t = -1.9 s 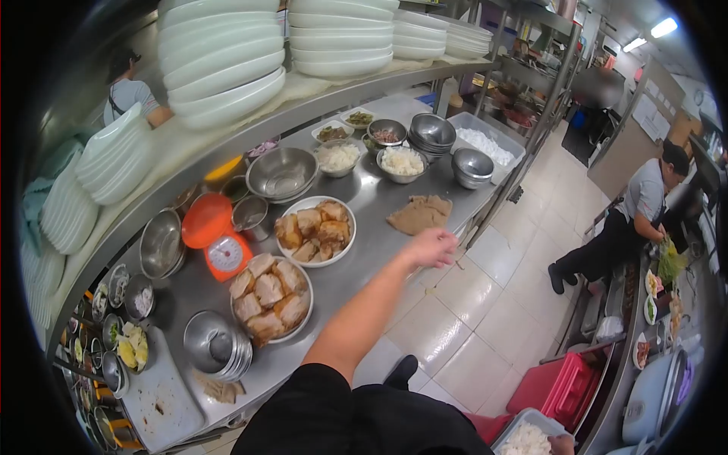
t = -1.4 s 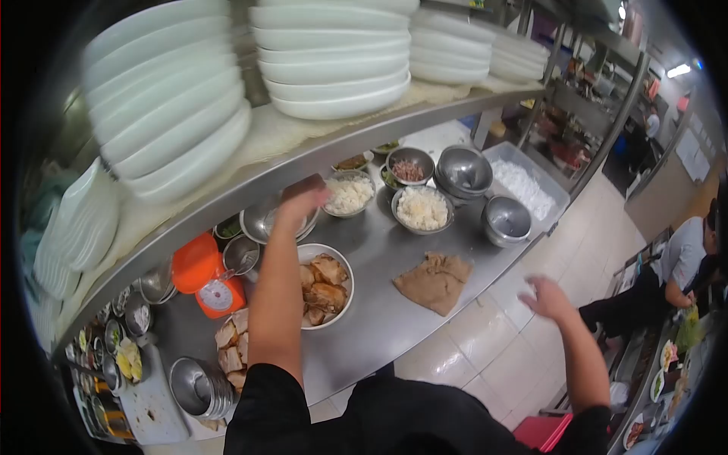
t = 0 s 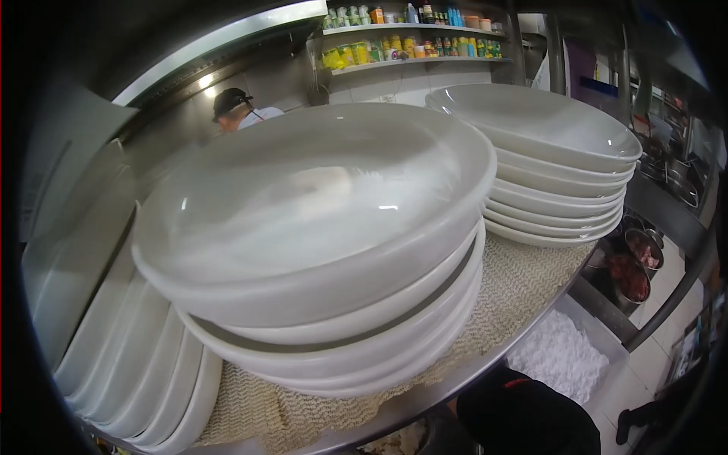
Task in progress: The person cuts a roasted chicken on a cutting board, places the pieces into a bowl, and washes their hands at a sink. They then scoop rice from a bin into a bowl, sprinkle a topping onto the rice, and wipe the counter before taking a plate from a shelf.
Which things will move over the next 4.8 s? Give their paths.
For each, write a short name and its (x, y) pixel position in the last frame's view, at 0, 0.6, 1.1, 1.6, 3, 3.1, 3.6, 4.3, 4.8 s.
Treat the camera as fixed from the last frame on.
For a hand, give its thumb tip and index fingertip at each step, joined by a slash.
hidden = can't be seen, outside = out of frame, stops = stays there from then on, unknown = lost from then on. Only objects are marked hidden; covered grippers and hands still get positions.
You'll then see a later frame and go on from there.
white square dish of meat and green peppers: hidden hidden (369, 409) (648, 433) hidden hidden hidden hidden hidden
left hand: (280, 345)/(280, 341) (275, 382)/(274, 371) (322, 409)/(332, 401) (651, 426)/(645, 425) unknown
right hand: (412, 291)/(418, 290) (442, 299)/(440, 304) (621, 400)/(613, 400) unknown

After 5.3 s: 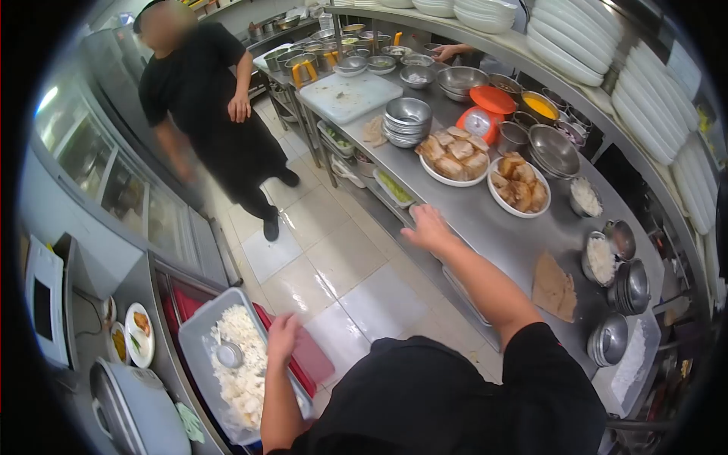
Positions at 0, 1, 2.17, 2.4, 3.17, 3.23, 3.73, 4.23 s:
tan wiping cloth: (374, 130) (376, 115) (369, 85) (312, 102) (379, 82) (377, 82) hidden hidden
left hand: (297, 318)/(296, 315) (318, 151)/(320, 157) (315, 109)/(326, 121) (316, 108)/(324, 109) (306, 107)/(308, 108) (303, 104)/(305, 106) (305, 97)/(307, 99) (328, 113)/(328, 116)
right hand: (405, 232)/(416, 212) (364, 128)/(382, 115) (365, 88)/(370, 84) (316, 103)/(318, 99) (374, 82)/(384, 80) (370, 82)/(379, 79) (302, 91)/(310, 86) (310, 100)/(320, 97)

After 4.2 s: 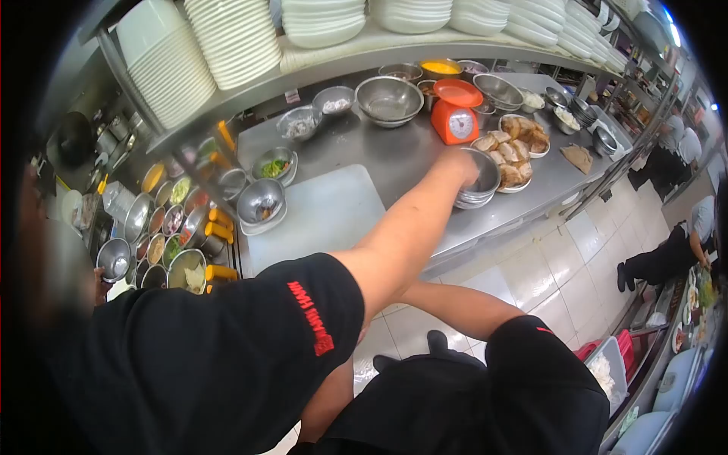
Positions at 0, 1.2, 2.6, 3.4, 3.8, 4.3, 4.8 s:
tan wiping cloth: hidden (357, 135) (437, 242) hidden hidden hidden hidden
left hand: (386, 273)/(393, 273) (454, 182)/(453, 183) (398, 336)/(404, 341) outside (207, 454)/(209, 454) outside (103, 387)/(105, 390)
right hand: (347, 294)/(340, 276) (349, 148)/(354, 133) (454, 243)/(444, 239) (455, 354)/(465, 339) (381, 407)/(385, 391) (318, 430)/(326, 420) (190, 409)/(196, 402)

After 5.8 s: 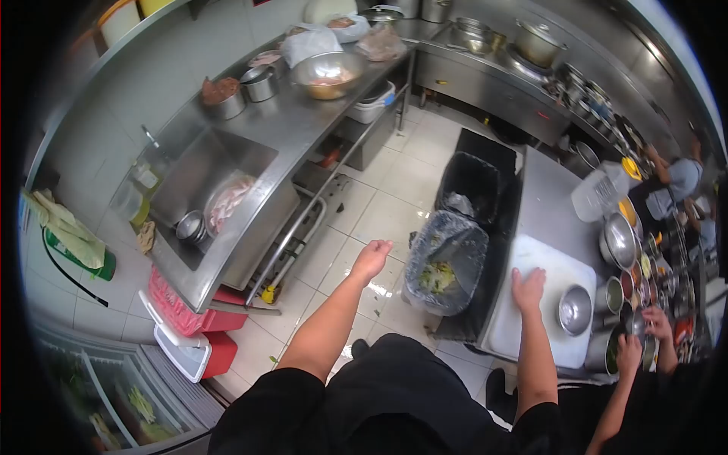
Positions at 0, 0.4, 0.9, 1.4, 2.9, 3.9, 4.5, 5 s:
chrome gooseneck faucet: (150, 139) (150, 139) (150, 139) (150, 139) (150, 139) (150, 139) (150, 139) (160, 161)
left hand: (388, 243)/(384, 243) (267, 213)/(271, 215) (173, 188)/(172, 192) (173, 200)/(179, 198) (140, 175)/(148, 176) (166, 167)/(179, 152) (171, 157)/(180, 164) (177, 154)/(176, 157)
right hand: (511, 274)/(535, 265) (518, 233)/(523, 230) (322, 170)/(334, 159) (171, 159)/(186, 145) (152, 174)/(151, 186) (181, 145)/(169, 157) (175, 152)/(172, 162) (208, 196)/(216, 195)

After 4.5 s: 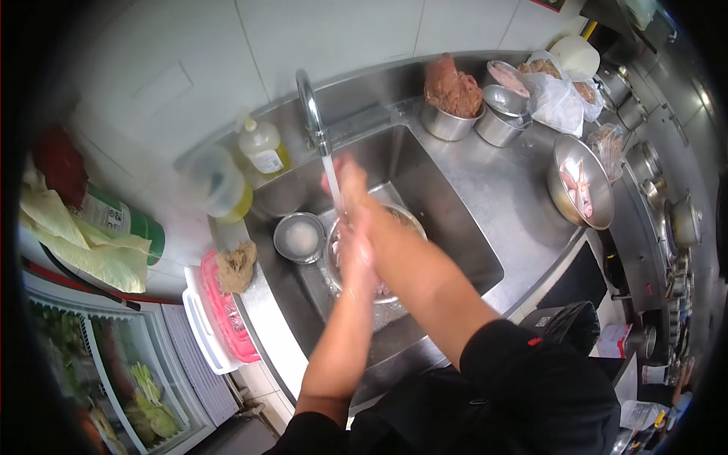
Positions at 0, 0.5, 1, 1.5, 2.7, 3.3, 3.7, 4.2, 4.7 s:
chrome gooseneck faucet: (311, 108) (306, 143) hidden hidden hidden hidden hidden hidden hidden
left hand: (359, 206)/(358, 205) (335, 144)/(329, 142) (466, 262)/(457, 262) (474, 438)/(482, 426) outside outside outside outside outside
right hand: (340, 150)/(327, 163) (377, 270)/(386, 266) (531, 327)/(532, 329) outside outside unknown

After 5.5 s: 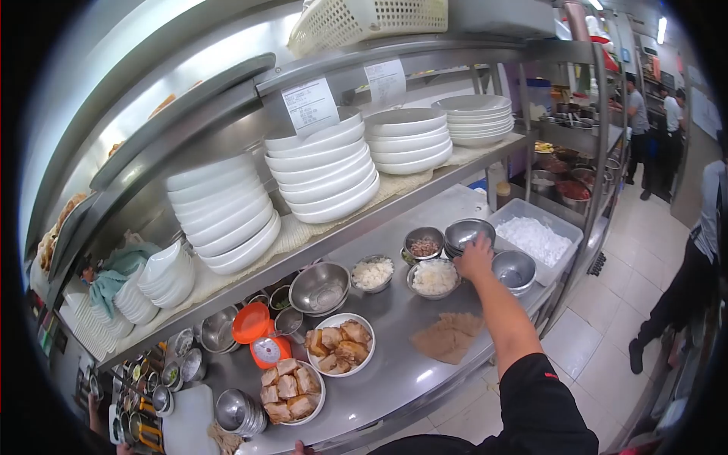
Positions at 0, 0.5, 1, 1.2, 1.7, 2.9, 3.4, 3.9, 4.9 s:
small stainless steel bowl: (469, 235) (469, 235) (473, 224) (480, 216) (568, 227) (571, 293) (452, 356) (406, 430) outside
left hand: (299, 440)/(316, 450) (301, 446)/(312, 454) outside outside outside (238, 422)/(248, 416) (254, 392)/(271, 379) (381, 421)/(386, 424) outside
right hand: (459, 260)/(474, 242) (486, 240)/(496, 236) (491, 221)/(496, 227) (503, 215)/(503, 223) (587, 243)/(583, 247) (586, 308)/(582, 314) (464, 381)/(461, 381) outside unknown

